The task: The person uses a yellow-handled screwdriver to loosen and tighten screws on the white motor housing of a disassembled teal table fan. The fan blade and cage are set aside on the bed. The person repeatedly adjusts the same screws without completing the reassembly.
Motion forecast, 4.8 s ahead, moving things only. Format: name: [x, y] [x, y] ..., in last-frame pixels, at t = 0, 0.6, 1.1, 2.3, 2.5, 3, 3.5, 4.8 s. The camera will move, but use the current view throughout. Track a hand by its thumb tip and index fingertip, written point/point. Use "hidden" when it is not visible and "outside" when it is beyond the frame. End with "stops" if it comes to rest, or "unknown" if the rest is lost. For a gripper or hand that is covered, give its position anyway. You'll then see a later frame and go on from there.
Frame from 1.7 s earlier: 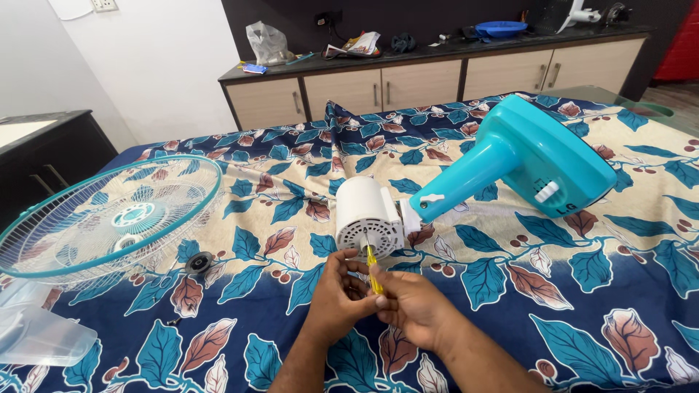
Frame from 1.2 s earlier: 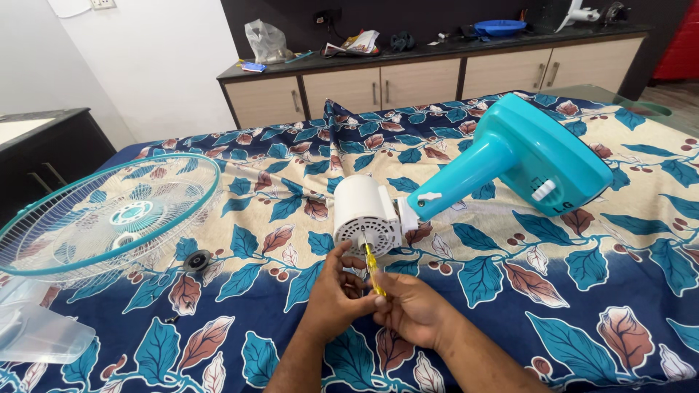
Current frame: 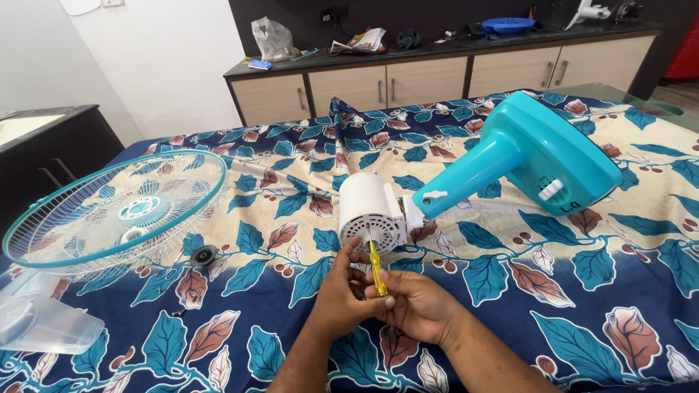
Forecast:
yellow-handled screwdriver: [375, 262] [373, 260] [376, 262] [401, 246] [398, 244] [391, 236] [406, 237] [422, 249]
left hand: [390, 303]/[359, 239] [388, 295]/[357, 239] [387, 297]/[359, 240] [373, 250]/[384, 271] [372, 247]/[379, 271] [375, 250]/[379, 276] [374, 250]/[381, 276] [333, 254]/[326, 256]
right hand: [386, 270]/[370, 279] [388, 270]/[367, 282] [388, 273]/[370, 279] [397, 249]/[404, 245] [394, 248]/[395, 236] [395, 241]/[397, 235] [412, 241]/[411, 235] [411, 248]/[424, 262]

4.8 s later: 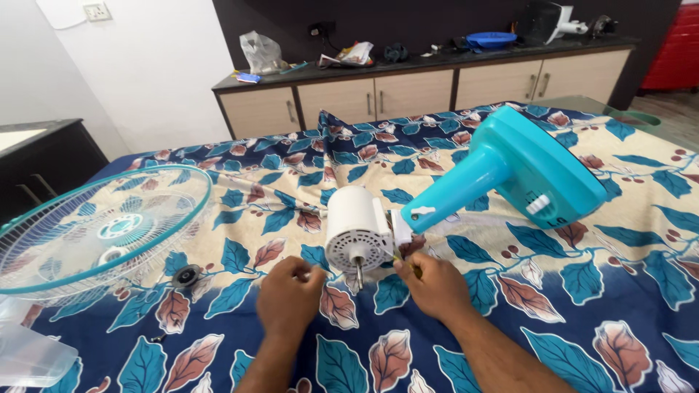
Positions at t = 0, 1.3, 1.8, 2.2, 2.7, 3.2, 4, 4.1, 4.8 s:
yellow-handled screwdriver: [406, 263] [387, 270] [382, 292] [288, 259] [272, 283] [275, 284] [282, 286] stops
left hand: [317, 271]/[309, 273] [254, 289]/[220, 264] [365, 299]/[365, 289] [267, 283]/[268, 275] [267, 301]/[253, 306] [245, 269]/[279, 256] [324, 261]/[325, 272] [335, 262]/[330, 268] [369, 286]/[359, 289]
right hand: [394, 263]/[408, 277] [380, 280]/[400, 276] [384, 301]/[391, 289] [390, 283]/[403, 260] [392, 279]/[404, 272] [345, 288]/[296, 297] [407, 269]/[342, 279] [412, 255]/[380, 260] [408, 224]/[415, 208]

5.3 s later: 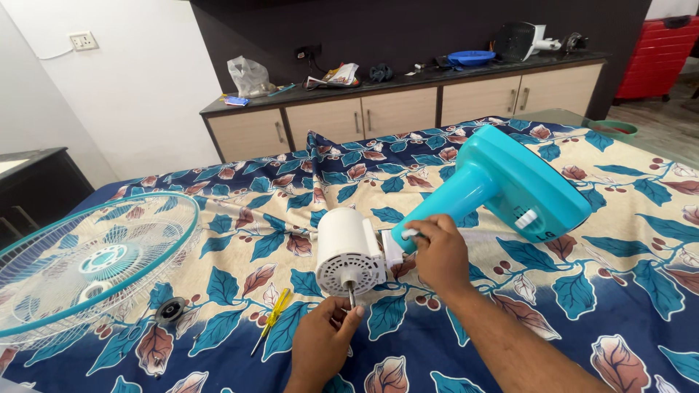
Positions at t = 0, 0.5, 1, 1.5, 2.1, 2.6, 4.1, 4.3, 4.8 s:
right hand: [418, 236]/[411, 222] [401, 235]/[420, 229] [430, 221]/[416, 210] [402, 242]/[405, 231] [407, 227]/[429, 221] [428, 223]/[437, 207] [407, 234]/[411, 221] [416, 235]/[408, 219] [403, 234]/[419, 224]

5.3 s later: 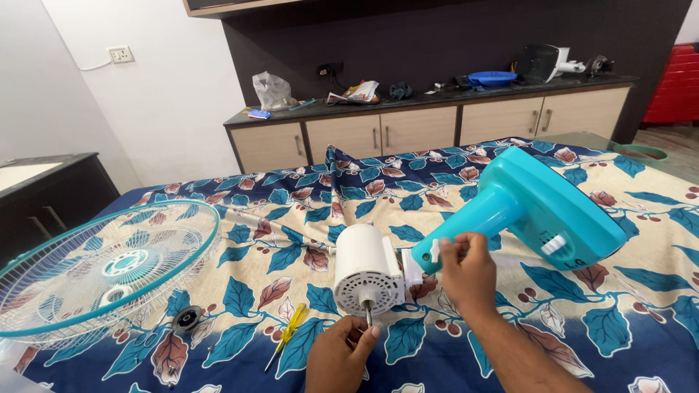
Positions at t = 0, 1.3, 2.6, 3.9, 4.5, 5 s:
yellow-handled screwdriver: [287, 334] [287, 334] [287, 334] [413, 325] [472, 300] [454, 296]
white plastic wing knob: [436, 250] [436, 251] [332, 320] hidden hidden hidden
left hand: [377, 329]/[369, 337] [376, 329]/[369, 337] [346, 320]/[342, 317] [412, 330]/[399, 323] [362, 300]/[380, 312] [346, 293]/[361, 302]
right hand: [439, 246]/[455, 243] [426, 257]/[441, 241] [426, 303]/[418, 304] [417, 299]/[427, 316] [480, 240]/[472, 248] [455, 221]/[455, 236]

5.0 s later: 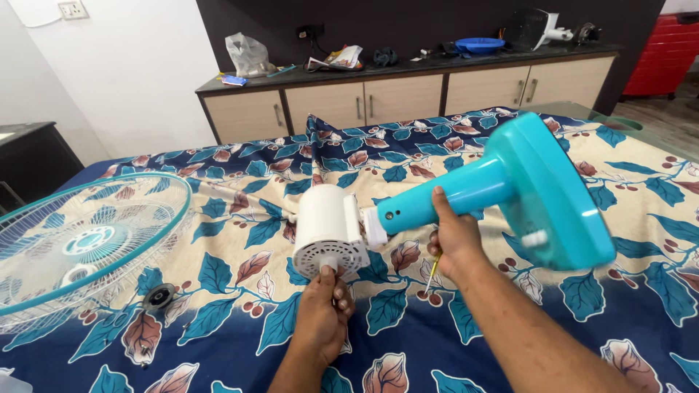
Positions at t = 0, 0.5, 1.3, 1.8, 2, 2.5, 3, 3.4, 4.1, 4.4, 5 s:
yellow-handled screwdriver: [435, 266] [417, 279] [388, 301] [404, 222] [382, 207] [357, 210] [362, 205] [359, 206] [346, 219] [351, 226] [348, 229]
teal table fan body with white motor: [459, 193] [442, 201] stops
left hand: [325, 267]/[341, 275] [311, 279]/[327, 288] [295, 282]/[265, 276] [348, 281]/[347, 232] [351, 289]/[349, 239] [350, 289]/[347, 239] [349, 287]/[349, 241] [355, 285]/[343, 238] [338, 221]/[344, 206] [347, 232]/[347, 218] [357, 231]/[345, 230]
right hand: [436, 190]/[436, 206] [415, 203]/[411, 222] [382, 288]/[392, 260] [398, 206]/[412, 189] [374, 200]/[388, 182] [345, 214]/[352, 190] [357, 205]/[359, 194] [357, 212]/[352, 196] [388, 239]/[381, 179] [409, 237]/[393, 190] [407, 238]/[393, 192]

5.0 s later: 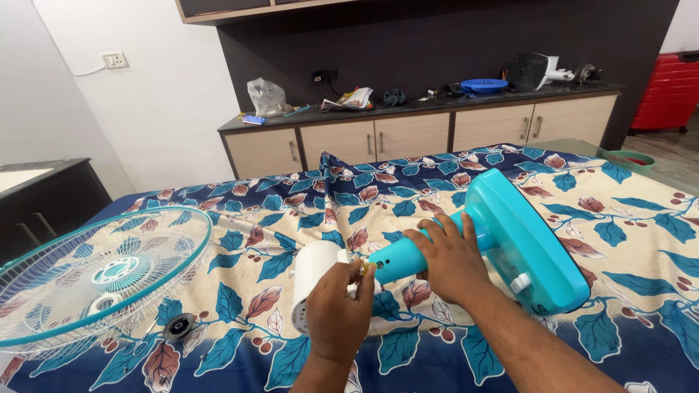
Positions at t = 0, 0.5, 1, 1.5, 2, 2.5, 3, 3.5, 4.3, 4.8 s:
yellow-handled screwdriver: [364, 269] [366, 272] [388, 260] [385, 248] [378, 246] [379, 252] [384, 256] [388, 252] [380, 254] [382, 258]
left hand: [371, 270]/[360, 269] [379, 268]/[361, 276] [375, 308]/[337, 258] [361, 313]/[336, 270] stops
right hand: [420, 276]/[406, 230] [388, 283]/[391, 234] [378, 266]/[390, 245] [380, 249]/[379, 229] [372, 246]/[368, 227] [376, 255]/[371, 238] [384, 255]/[378, 236] [384, 254]/[384, 233] [377, 252]/[374, 239] [381, 255]/[375, 234]

